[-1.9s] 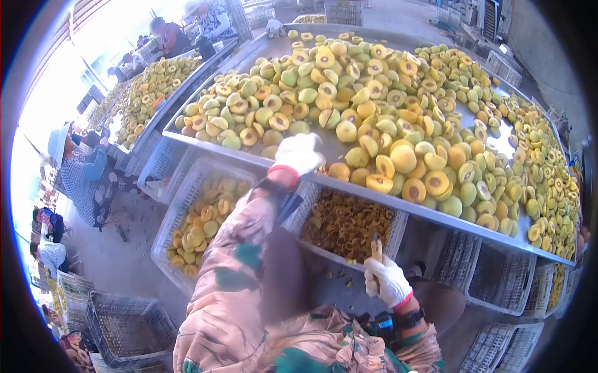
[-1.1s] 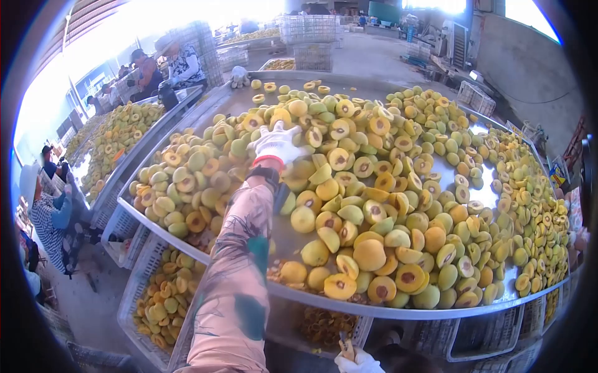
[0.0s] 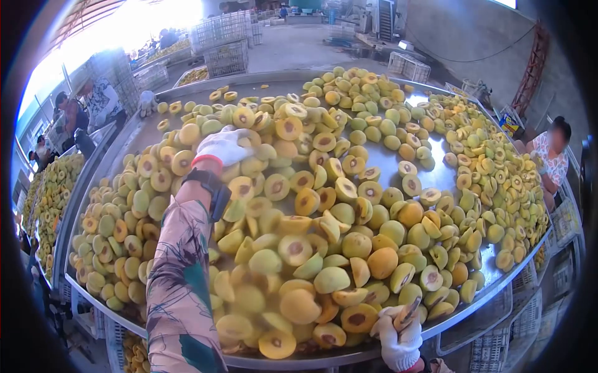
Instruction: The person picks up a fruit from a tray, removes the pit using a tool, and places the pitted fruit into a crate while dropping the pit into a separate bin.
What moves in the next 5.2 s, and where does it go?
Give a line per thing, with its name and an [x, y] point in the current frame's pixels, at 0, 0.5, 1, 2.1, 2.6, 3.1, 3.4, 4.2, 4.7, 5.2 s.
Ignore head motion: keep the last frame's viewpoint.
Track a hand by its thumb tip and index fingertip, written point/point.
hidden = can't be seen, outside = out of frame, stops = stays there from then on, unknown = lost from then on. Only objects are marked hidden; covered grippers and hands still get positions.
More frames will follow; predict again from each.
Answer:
wooden-handled pitting knife: [406, 314] [403, 314] [408, 313] outside outside outside outside outside outside outside
yellow peach half: hidden hidden [203, 264] outside outside outside outside outside stops
left hand: [255, 152]/[247, 132] [241, 195]/[240, 176] [207, 286]/[205, 253] outside outside outside outside outside outside outside
right hand: [385, 321]/[389, 314] [381, 321]/[386, 319] [389, 321]/[394, 318] outside outside outside outside outside outside outside

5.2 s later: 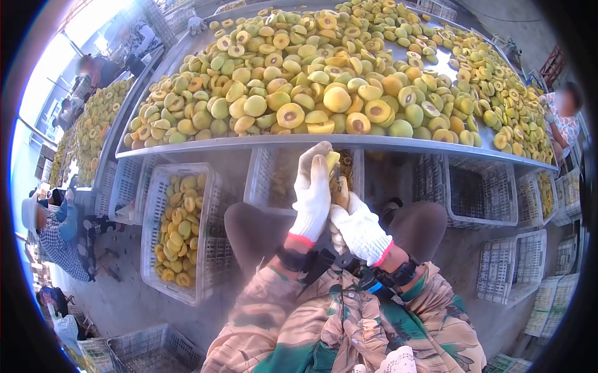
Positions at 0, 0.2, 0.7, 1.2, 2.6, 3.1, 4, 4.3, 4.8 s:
wooden-handled pitting knife: [342, 190] [339, 191] [336, 188] [334, 191] [329, 194] [327, 197] stops
yellow peach half: [332, 164] [322, 171] [322, 166] [321, 168] [318, 172] [316, 172] [323, 178] [322, 177] [319, 173]
left hand: [312, 157]/[325, 147] [296, 152]/[322, 150] [302, 157]/[312, 148] [303, 157]/[317, 150] [299, 162]/[314, 153] [297, 159]/[316, 154] [294, 150]/[330, 162] [288, 149]/[325, 159] [284, 148]/[323, 156]
right hand: [329, 208]/[332, 207] [332, 209]/[340, 203] [323, 206]/[326, 206] [324, 212]/[327, 212] [321, 214]/[327, 217] [321, 214]/[330, 220] [318, 221]/[325, 224] [318, 223]/[324, 223] [316, 220]/[320, 219]

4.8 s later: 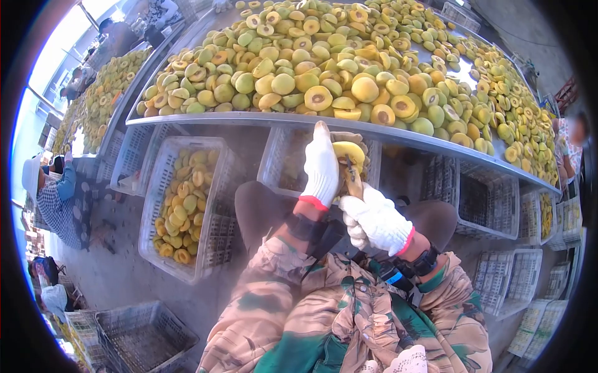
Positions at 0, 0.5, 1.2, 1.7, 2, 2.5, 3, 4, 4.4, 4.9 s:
wooden-handled pitting knife: [354, 183] [352, 183] [351, 183] [344, 187] [339, 192] [346, 181] [345, 188] [327, 188] [354, 181] [379, 182]
yellow peach half: [349, 156] [350, 157] [346, 160] [343, 164] [340, 163] [257, 163] hidden hidden hidden hidden
left hand: [317, 125]/[354, 139] [320, 125]/[349, 140] [321, 125]/[354, 140] [322, 128]/[351, 146] [320, 129]/[348, 144] [256, 161]/[255, 147] [178, 228]/[164, 230] [197, 201]/[189, 195] [192, 151]/[184, 153] [318, 99]/[326, 81]
right hand: [342, 201]/[345, 201] [340, 202]/[345, 203] [346, 200]/[349, 202] [336, 206]/[343, 207] [330, 209]/[335, 208] [340, 194]/[347, 193] [340, 202]/[347, 200] [321, 202]/[328, 201] [345, 192]/[355, 198] [370, 192]/[376, 193]

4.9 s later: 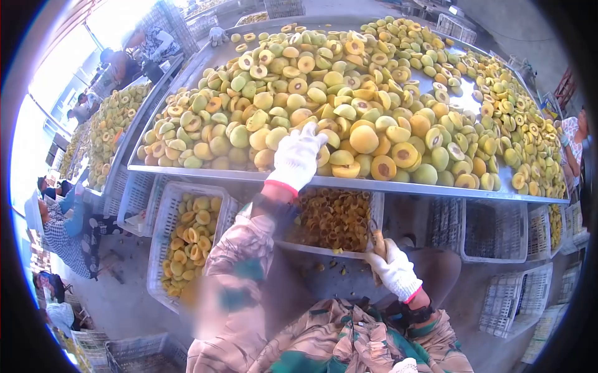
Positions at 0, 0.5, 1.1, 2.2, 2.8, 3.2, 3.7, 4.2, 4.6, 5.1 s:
wooden-handled pitting knife: [377, 242] [369, 225] [336, 237] [347, 257] [345, 258] [347, 231] [348, 240] [344, 232] [339, 238] [340, 241]
yellow peach half: [320, 155] [307, 184] [320, 220] [338, 230] [343, 226] [285, 220] hidden hidden hidden hidden
yellow-green peach half: [277, 139] [277, 139] [277, 139] [277, 139] [277, 139] [277, 139] [277, 138] [297, 179] [318, 214] [326, 213]
left hand: [314, 156]/[322, 136] [293, 177]/[309, 167] [298, 205]/[320, 198] [330, 196]/[356, 219] [322, 198]/[351, 213] [261, 208]/[287, 212] [281, 156]/[270, 134] [271, 171]/[296, 173] [302, 203]/[325, 201] [312, 207]/[326, 205]
right hand: [368, 256]/[375, 252] [355, 243]/[359, 239] [325, 256]/[331, 253] [340, 275]/[345, 275] [343, 274]/[346, 280] [344, 250]/[344, 253] [346, 254]/[353, 253] [336, 251]/[341, 249] [331, 256]/[333, 253] [331, 258]/[334, 256]

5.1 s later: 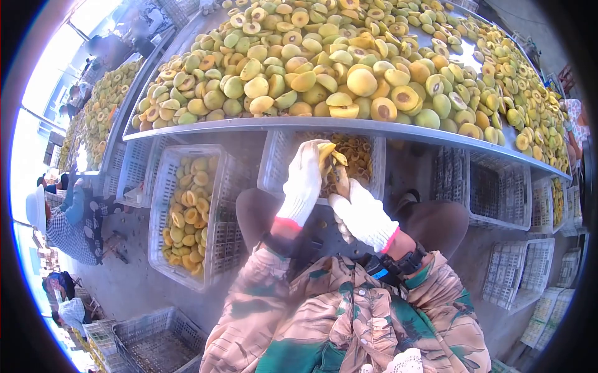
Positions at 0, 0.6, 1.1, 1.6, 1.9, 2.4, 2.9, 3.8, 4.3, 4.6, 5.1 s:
wooden-handled pitting knife: [341, 180] [352, 176] [350, 177] [347, 187] [345, 190] [340, 195] [343, 189] [348, 188] [341, 187] stops
yellow-green peach half: [325, 156] [327, 162] [325, 164] [320, 166] [316, 165] [315, 169] [329, 165] [345, 158] [336, 161] [336, 159] [333, 155]
left hand: [310, 144]/[325, 144] [312, 143]/[329, 157] [308, 150]/[329, 146] [312, 174]/[316, 140] [305, 160]/[318, 145] [305, 159]/[317, 148] [307, 145]/[335, 158] [337, 140]/[332, 158] [320, 144]/[332, 149] [314, 134]/[342, 149] [301, 133]/[335, 146]
right hand: [332, 199]/[335, 198] [346, 198]/[352, 200] [340, 197]/[344, 195] [336, 207]/[344, 198] [339, 210]/[350, 193] [335, 216]/[341, 218] [336, 205]/[349, 197] [340, 200]/[348, 194] [335, 206]/[341, 209] [337, 205]/[345, 210] [331, 206]/[338, 204]

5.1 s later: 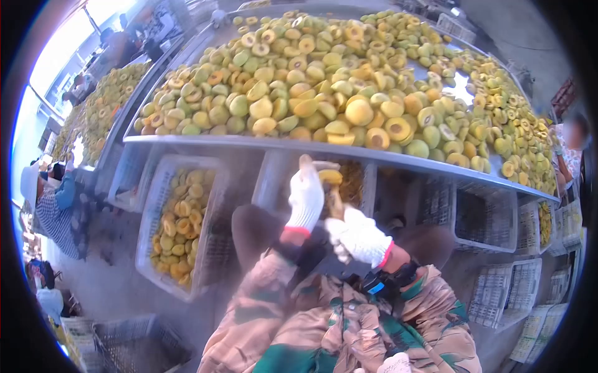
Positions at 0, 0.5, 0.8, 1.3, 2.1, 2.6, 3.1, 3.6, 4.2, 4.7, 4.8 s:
wooden-handled pitting knife: [335, 204] [337, 204] [336, 206] [337, 201] [344, 203] [349, 206] [355, 158] [347, 190] [337, 198] [339, 205] [339, 206]
yellow peach half: hidden hidden hidden hidden hidden hidden [334, 173] [317, 168] [323, 179] [328, 183] [329, 183]
left hand: [303, 156]/[332, 170] [304, 157]/[333, 170] [309, 158]/[337, 175] [311, 151]/[340, 173] [190, 200]/[186, 208] [266, 94]/[252, 87] [325, 188]/[330, 153] [289, 157]/[315, 149] [306, 164]/[324, 161] [313, 159]/[337, 170] [313, 159]/[335, 171]
right hand: [325, 224]/[332, 223] [330, 220]/[332, 224] [328, 226]/[331, 228] [331, 217]/[338, 222] [338, 216]/[344, 216] [344, 219]/[347, 221] [353, 163]/[348, 169] [336, 207]/[339, 207] [325, 217]/[331, 217] [333, 220]/[344, 208] [330, 223]/[339, 214]

